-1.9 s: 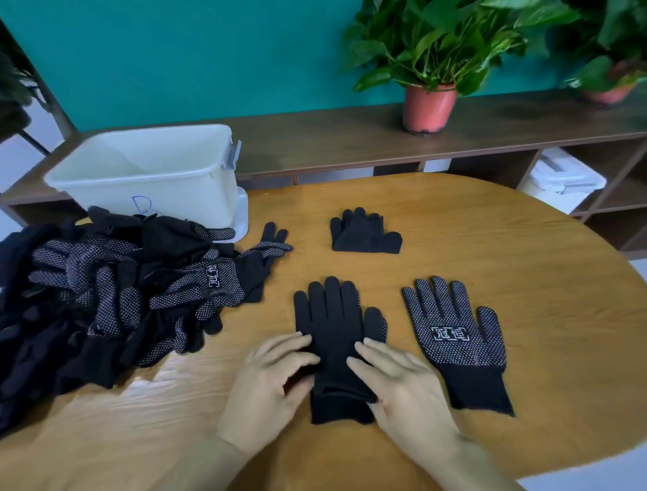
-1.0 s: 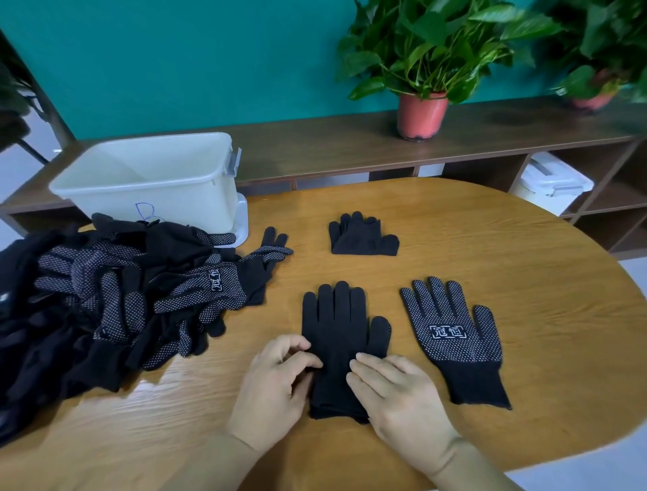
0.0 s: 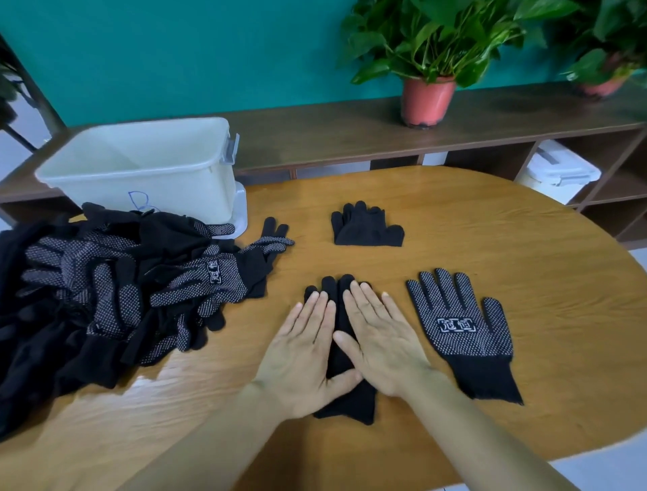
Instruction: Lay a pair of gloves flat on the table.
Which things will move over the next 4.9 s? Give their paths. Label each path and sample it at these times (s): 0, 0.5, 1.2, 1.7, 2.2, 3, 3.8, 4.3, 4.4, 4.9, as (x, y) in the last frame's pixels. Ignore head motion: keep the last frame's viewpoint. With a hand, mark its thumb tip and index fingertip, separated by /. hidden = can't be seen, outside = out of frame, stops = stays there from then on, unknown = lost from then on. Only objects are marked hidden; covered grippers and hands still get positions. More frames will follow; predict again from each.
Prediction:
pair of black gloves: (339, 349) (339, 349) (343, 351) (338, 331) (336, 324) (339, 322) (330, 309) (353, 206) (358, 195) (374, 202)
left hand: (362, 372)/(331, 300) (335, 442)/(328, 365) (335, 403)/(330, 394) (326, 344)/(318, 351) (317, 332)/(308, 309) (328, 348)/(323, 301) (289, 330)/(311, 300) (303, 225)/(331, 195) (322, 196)/(349, 169) (338, 215)/(359, 192)
right hand: (338, 328)/(346, 286) (348, 412)/(352, 352) (358, 426)/(355, 362) (357, 334)/(373, 345) (353, 323)/(371, 320) (345, 360)/(354, 297) (364, 329)/(345, 302) (384, 231)/(368, 198) (390, 217)/(373, 185) (400, 217)/(386, 192)

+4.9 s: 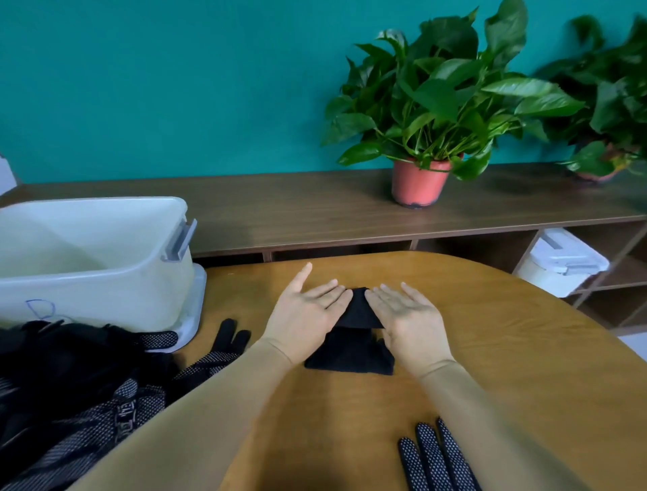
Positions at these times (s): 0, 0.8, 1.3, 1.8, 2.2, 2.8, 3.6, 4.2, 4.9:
pair of black gloves: (358, 309) (343, 338) (345, 341) (342, 344) (343, 345) (361, 327) (380, 309) stops
black dotted glove: (113, 420) (113, 420) (113, 420) (113, 420) (113, 420) (113, 420) (113, 420) (136, 422) outside
left hand: (314, 319)/(340, 293) (327, 370)/(332, 327) (304, 367)/(330, 343) (310, 357)/(318, 360) (311, 380)/(319, 371) (339, 356)/(353, 342) (165, 401)/(188, 376) (52, 431)/(92, 406) (27, 466)/(24, 355)
right hand: (390, 326)/(373, 296) (373, 338)/(359, 318) (380, 353)/(362, 332) (379, 352)/(361, 332) (394, 378)/(367, 337) (382, 382)/(380, 360) (328, 387)/(322, 378) (166, 405)/(210, 377) (49, 426)/(33, 430)

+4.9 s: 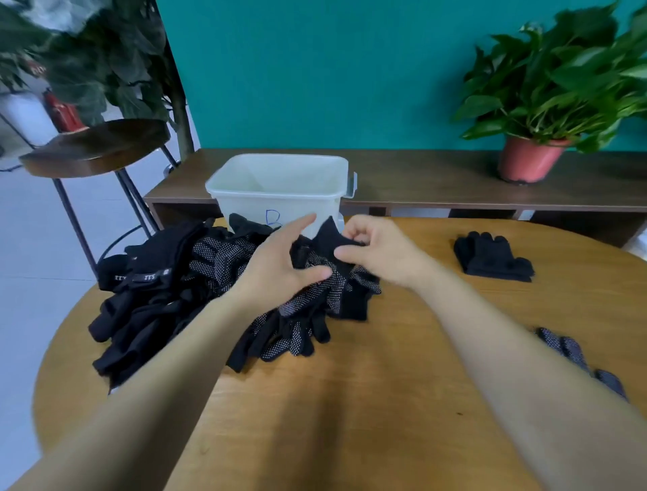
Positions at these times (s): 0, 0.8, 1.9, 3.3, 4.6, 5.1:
black dotted glove: (323, 268) (449, 310) (538, 319) (541, 400) (570, 404) (561, 398)
left hand: (329, 271)/(319, 222) (481, 306)/(485, 320) (556, 307)/(561, 312) (561, 418)/(568, 430) (548, 419)/(557, 431) (597, 421)/(543, 345)
right hand: (336, 256)/(343, 249) (509, 292)/(505, 302) (594, 298)/(588, 305) (627, 487)/(588, 427) outside/(593, 438) (580, 407)/(580, 384)

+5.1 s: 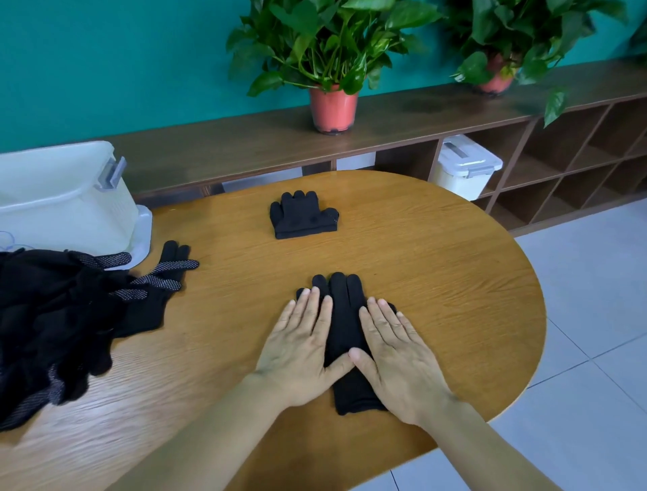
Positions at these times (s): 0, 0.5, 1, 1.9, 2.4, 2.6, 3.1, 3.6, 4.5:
black dotted glove: (346, 339) (346, 339) (336, 332) (334, 315) (328, 306) (305, 301) (266, 304) stops
black dotted glove: (154, 296) (154, 296) (154, 296) (154, 296) (154, 296) (154, 296) (154, 296) (154, 296) (80, 289)
left hand: (357, 352)/(328, 293) (342, 358)/(314, 279) (356, 401)/(347, 380) (319, 320)/(311, 294) (328, 342)/(333, 298) (302, 340)/(309, 292) (275, 329)/(273, 286) (127, 361)/(141, 333) (30, 240)/(37, 264)
right hand: (354, 341)/(369, 315) (344, 319)/(350, 276) (349, 354)/(345, 329) (349, 322)/(361, 300) (332, 345)/(334, 301) (308, 338)/(311, 291) (279, 320)/(284, 279) (179, 333)/(181, 312) (62, 249)/(63, 248)

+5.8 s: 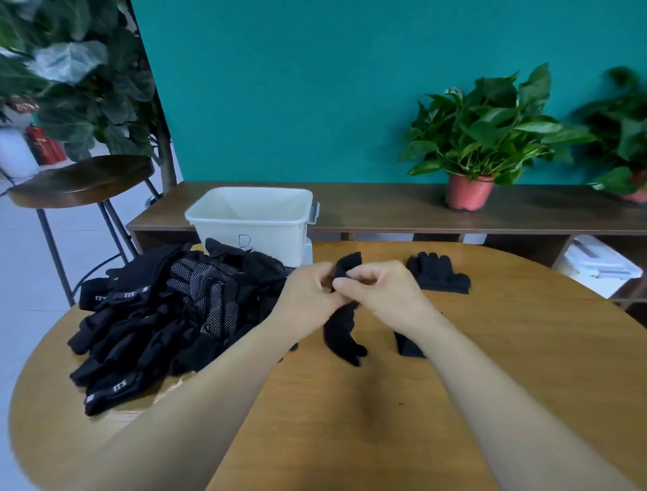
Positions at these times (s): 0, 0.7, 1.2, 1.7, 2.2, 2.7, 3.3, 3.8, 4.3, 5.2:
black dotted glove: (343, 312) (364, 275) (356, 388) (360, 400) stops
black dotted glove: hidden hidden hidden hidden hidden (279, 295) (256, 263) (247, 263) (280, 298) (357, 309)
left hand: (362, 293)/(349, 293) (356, 265)/(356, 272) (345, 444)/(358, 431) (363, 441)/(348, 372) (285, 345)/(278, 312) (249, 301)/(254, 290) (250, 256)/(242, 223) (229, 233)/(240, 238) (260, 270)/(263, 279) (339, 307)/(344, 304)
right hand: (336, 281)/(339, 296) (376, 269)/(387, 284) (387, 448)/(365, 437) (358, 414)/(364, 364) (334, 352)/(335, 331) (290, 283)/(287, 277) (257, 223)/(258, 222) (257, 224)/(273, 225) (295, 259)/(296, 263) (361, 272)/(369, 292)

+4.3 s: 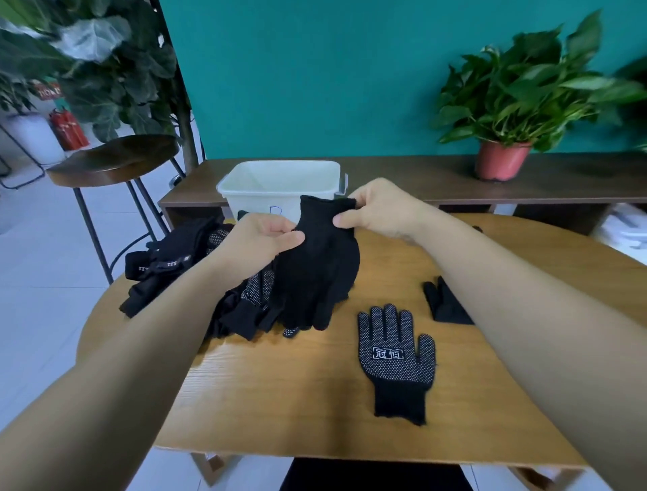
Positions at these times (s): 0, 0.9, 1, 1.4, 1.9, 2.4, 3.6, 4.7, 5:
black dotted glove: (320, 261) (395, 273) (394, 279) (375, 247) (327, 358) (337, 368) stops
black dotted glove: hidden hidden hidden hidden (329, 282) (329, 282) (328, 278) (368, 228) (408, 264)
left hand: (302, 234)/(305, 242) (379, 270)/(382, 267) (380, 268)/(386, 265) (360, 250)/(359, 257) (290, 374)/(323, 359) (371, 376)/(362, 332) (328, 286)/(328, 281) (355, 212)/(362, 215) (397, 236)/(401, 242)
right hand: (336, 223)/(336, 227) (401, 236)/(409, 255) (410, 240)/(424, 256) (394, 234)/(401, 251) (362, 396)/(336, 382) (399, 375)/(401, 332) (333, 293)/(331, 285) (371, 198)/(370, 208) (410, 223)/(405, 232)

